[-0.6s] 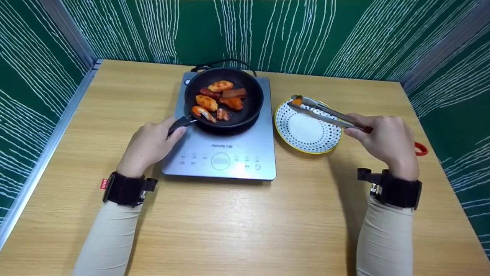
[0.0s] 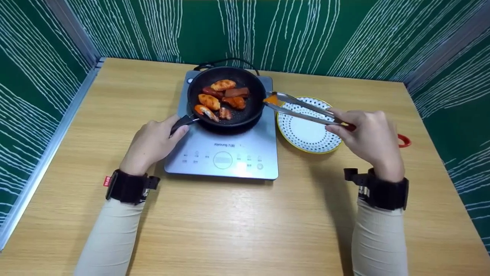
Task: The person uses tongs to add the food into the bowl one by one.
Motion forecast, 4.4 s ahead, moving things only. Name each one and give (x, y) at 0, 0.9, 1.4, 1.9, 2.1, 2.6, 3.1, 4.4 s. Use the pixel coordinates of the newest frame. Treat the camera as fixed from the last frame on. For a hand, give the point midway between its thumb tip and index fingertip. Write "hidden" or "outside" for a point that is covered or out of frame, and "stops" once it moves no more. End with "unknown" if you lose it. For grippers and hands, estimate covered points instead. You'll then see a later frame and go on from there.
metal tongs with red handle: (329, 116) (287, 93) (280, 93) (289, 86) (306, 84) (336, 105) (339, 120) (338, 128)
small orange food chunk: (272, 100) (241, 107) (239, 112) stops
right hand: (338, 117) (297, 96) (292, 99) (298, 93) (309, 92) (342, 108) (343, 123) (340, 130)

